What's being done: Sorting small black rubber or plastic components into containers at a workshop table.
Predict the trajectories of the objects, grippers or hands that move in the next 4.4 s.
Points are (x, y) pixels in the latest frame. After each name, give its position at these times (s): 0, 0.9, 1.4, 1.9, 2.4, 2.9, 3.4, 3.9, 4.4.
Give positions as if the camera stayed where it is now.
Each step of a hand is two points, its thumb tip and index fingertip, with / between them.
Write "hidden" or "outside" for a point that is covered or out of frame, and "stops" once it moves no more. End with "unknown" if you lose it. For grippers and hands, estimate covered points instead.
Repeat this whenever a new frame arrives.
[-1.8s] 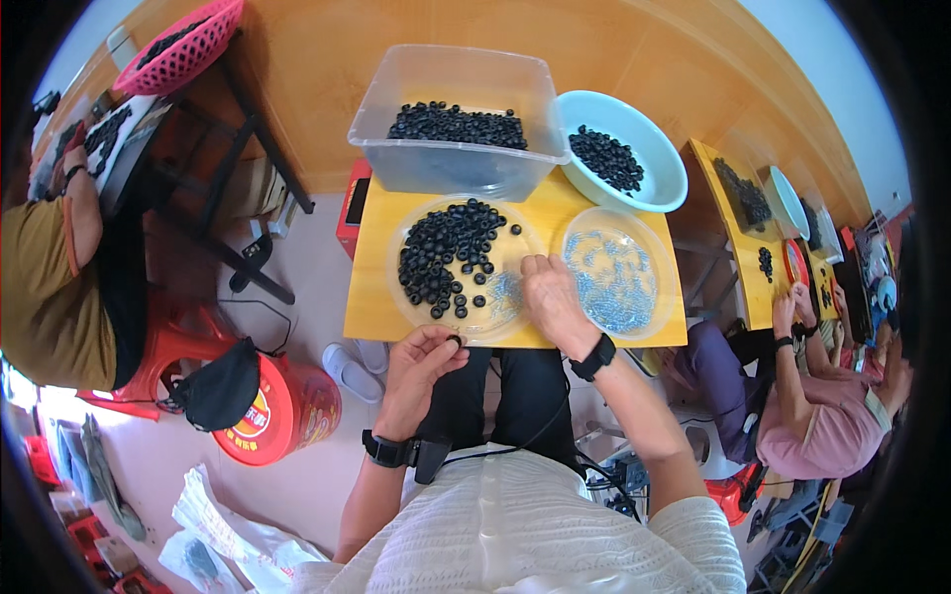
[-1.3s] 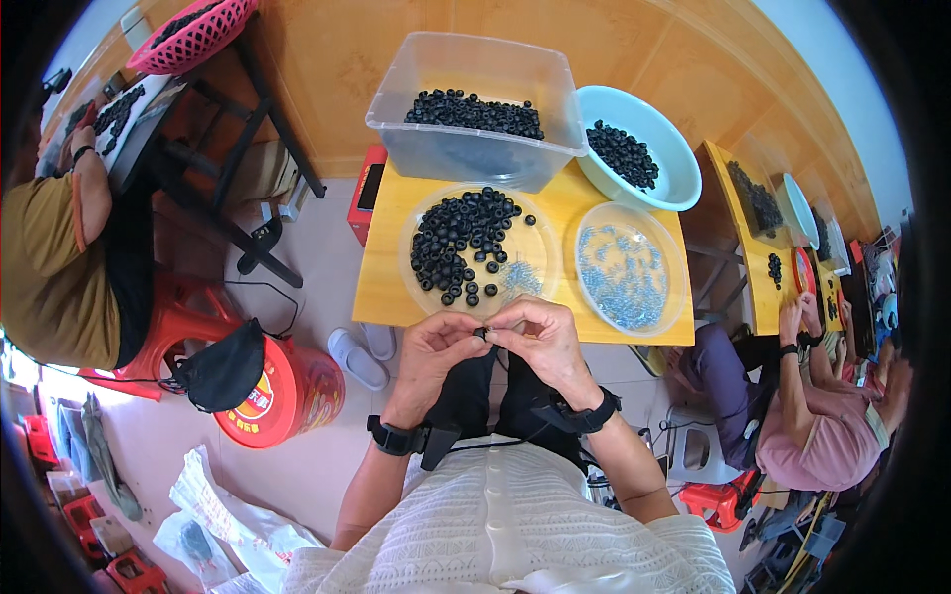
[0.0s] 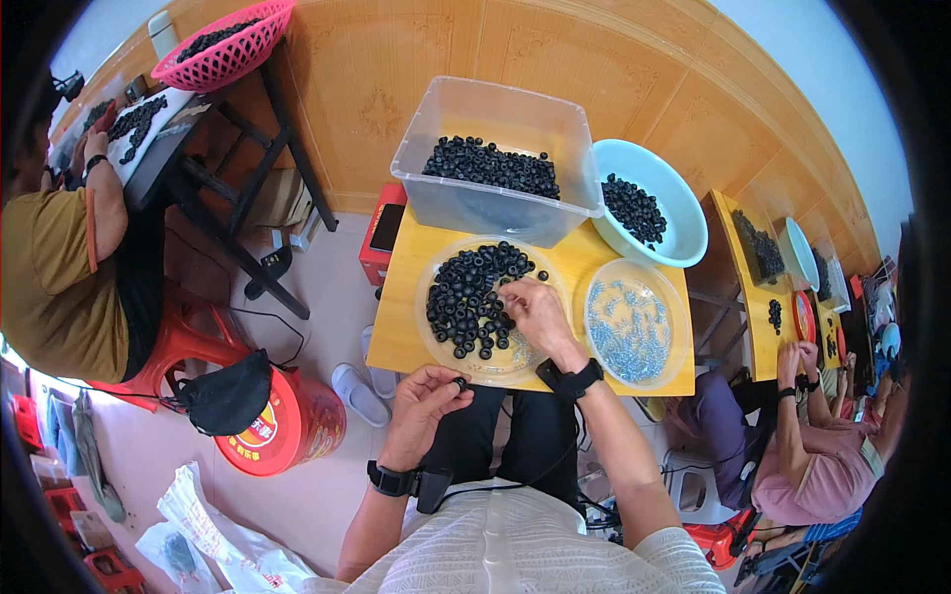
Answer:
small black wheel: (459, 383) (458, 378) (450, 378) (481, 378) (484, 382) (489, 381) (490, 375) (502, 381) hidden
small black wheel: hidden hidden (497, 293) (496, 375) (491, 385) (497, 381) (495, 376) (508, 380) hidden
left hand: (453, 386)/(455, 374) (450, 380)/(452, 371) (445, 380)/(445, 370) (474, 384)/(476, 369) (480, 388)/(480, 374) (490, 389)/(487, 377) (489, 380)/(488, 371) (490, 377)/(498, 374) (498, 395)/(505, 408)
right hand: (517, 303)/(505, 293) (492, 298)/(488, 295) (503, 302)/(500, 293) (504, 379)/(497, 367) (503, 387)/(495, 374) (508, 379)/(504, 372) (502, 387)/(507, 378) (509, 391)/(517, 378) (508, 405)/(515, 399)

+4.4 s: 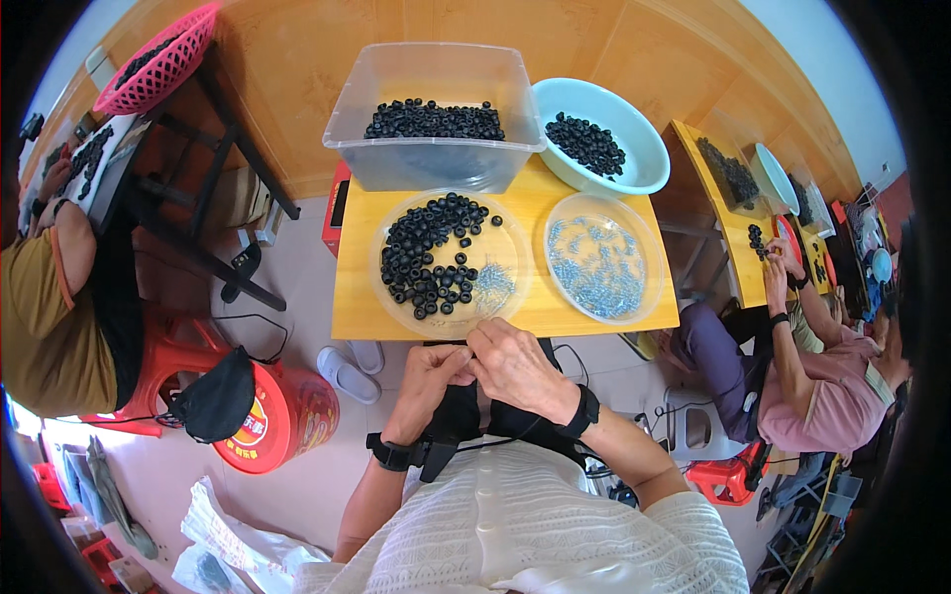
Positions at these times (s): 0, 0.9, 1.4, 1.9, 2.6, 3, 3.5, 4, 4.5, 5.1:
small black wheel: (496, 220) (496, 220) (494, 225) (450, 348) (436, 343) (430, 343) (432, 343) (438, 344) (432, 342) (454, 359)
thin metal axle pin: hidden hidden hidden hidden hidden hidden hidden hidden (476, 267) (462, 355)
left hand: (467, 350)/(476, 362) (436, 338)/(448, 332) (430, 337)/(442, 330) (442, 343)/(444, 330) (429, 343)/(434, 332) (425, 341)/(430, 331) (426, 342)/(431, 332) (431, 340)/(437, 331) (425, 344)/(430, 331) (450, 360)/(454, 348)
right hand: (477, 359)/(483, 351) (525, 235)/(517, 223) (501, 231)/(496, 223) (454, 352)/(445, 339) (491, 243)/(492, 242) (503, 251)/(494, 242) (496, 253)/(496, 249) (496, 254)/(499, 251) (490, 273)/(484, 270) (464, 357)/(465, 352)

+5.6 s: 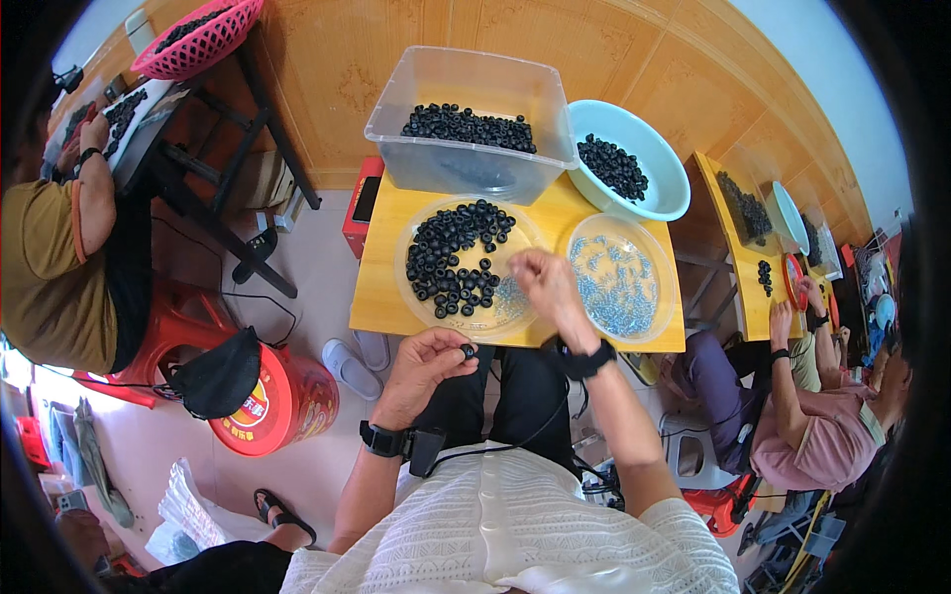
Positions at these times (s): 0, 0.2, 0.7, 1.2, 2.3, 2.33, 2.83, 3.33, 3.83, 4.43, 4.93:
small black wheel: (467, 350) (462, 348) (455, 346) (466, 338) (481, 342) (481, 342) (480, 341) (483, 346) (484, 335) (487, 332) (504, 323)
small black wheel: hidden hidden (511, 233) (486, 337) (489, 341) (488, 342) (487, 343) (489, 345) (490, 335) (493, 332) (509, 324)
left hand: (461, 352)/(466, 341) (453, 351)/(458, 339) (446, 348)/(451, 335) (459, 341)/(462, 328) (477, 347)/(478, 334) (477, 347)/(478, 333) (472, 346)/(476, 331) (479, 351)/(481, 336) (483, 343)/(483, 328) (486, 335)/(484, 326) (499, 331)/(497, 320)
right hand: (519, 273)/(514, 268) (524, 234)/(516, 227) (517, 241)/(513, 232) (492, 342)/(484, 330) (499, 345)/(494, 335) (499, 345)/(495, 336) (500, 342)/(497, 337) (500, 347)/(500, 345) (500, 335)/(502, 332) (495, 347)/(497, 332) (506, 337)/(511, 323)

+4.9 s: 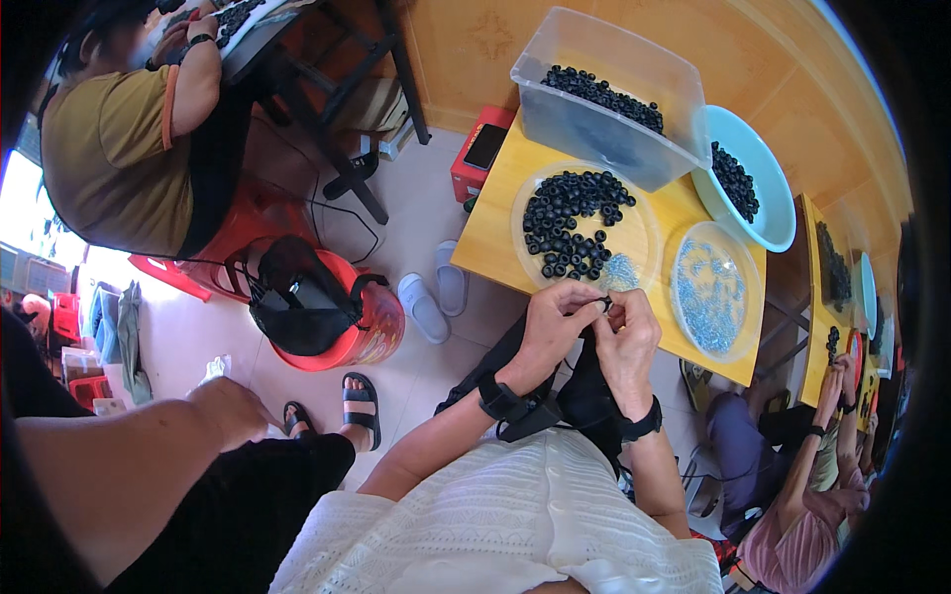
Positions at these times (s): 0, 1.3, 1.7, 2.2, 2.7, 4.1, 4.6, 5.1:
small black wheel: (605, 300) (641, 246) hidden hidden hidden hidden hidden hidden
small black wheel: (609, 301) (645, 242) hidden hidden hidden hidden hidden hidden
small black wheel: hidden hidden hidden hidden hidden (654, 275) (652, 263) (649, 252)
left hand: (598, 307)/(598, 294) (549, 299)/(557, 301) stops
right hand: (602, 314)/(612, 301) (641, 261)/(649, 243) (739, 191)/(748, 173) (628, 231)/(623, 215) (626, 219)/(618, 209) (654, 279)/(652, 267) (648, 259)/(644, 249) (656, 271)/(653, 258)

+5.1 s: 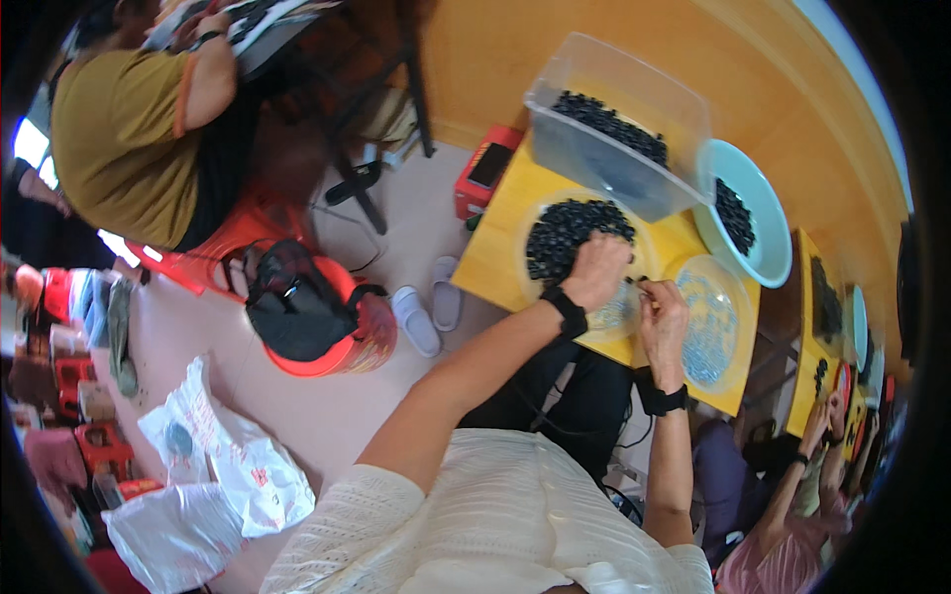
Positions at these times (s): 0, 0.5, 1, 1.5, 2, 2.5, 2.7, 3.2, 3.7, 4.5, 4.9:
small black wheel: hidden hidden (546, 316) (562, 310) (577, 305) (580, 307) (581, 308) (580, 325) (582, 336) (571, 329) (570, 328)
left hand: (613, 262)/(617, 259) (567, 289)/(567, 280) (546, 319)/(546, 310) (556, 325)/(560, 317) (591, 322)/(587, 304) (594, 311)/(594, 306) (587, 297)/(590, 296) (584, 312)/(590, 310) (588, 323)/(592, 329) (567, 318)/(580, 320) (565, 328)/(574, 316)
right hand: (649, 299)/(646, 287) (639, 315)/(638, 306) (618, 303)/(619, 296) (614, 299)/(618, 294) (613, 306)/(613, 303) (606, 308)/(605, 308) (605, 309)/(608, 301) (599, 323)/(602, 310) (603, 336)/(604, 325) (604, 335)/(605, 327) (599, 342)/(596, 330)

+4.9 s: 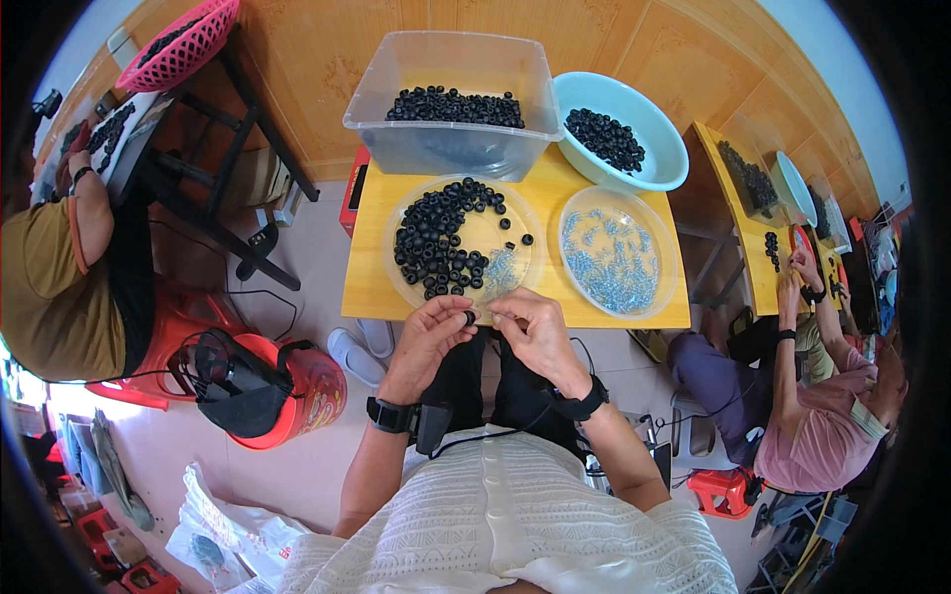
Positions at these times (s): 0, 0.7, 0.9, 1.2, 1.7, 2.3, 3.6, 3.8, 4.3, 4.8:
small black wheel: (468, 316) (470, 331) (461, 323) (447, 321) (446, 320) (469, 309) (480, 303) (483, 304) (492, 316) (502, 320)
small black wheel: (510, 245) (510, 245) (510, 245) (511, 248) (510, 246) (479, 309) (485, 302) (489, 305) (497, 320) (508, 323)
thin metal axle pin: (486, 312) (477, 331) (465, 323) (452, 321) (451, 320) hidden hidden hidden hidden hidden
left hand: (462, 318)/(468, 303) (467, 339)/(472, 323) (454, 327)/(459, 314) (440, 325)/(445, 312) (439, 324)/(445, 310) (465, 317)/(467, 300) (479, 310)/(477, 300) (480, 311)/(476, 304) (485, 319)/(491, 333) (494, 322)/(503, 329)
right hand: (503, 318)/(495, 308) (484, 328)/(485, 325) (520, 251)/(518, 249) (518, 247)/(517, 245) (518, 251)/(515, 243) (495, 310)/(485, 300) (494, 319)/(493, 304) (485, 320)/(495, 306) (500, 324)/(506, 316) (509, 327)/(517, 321)

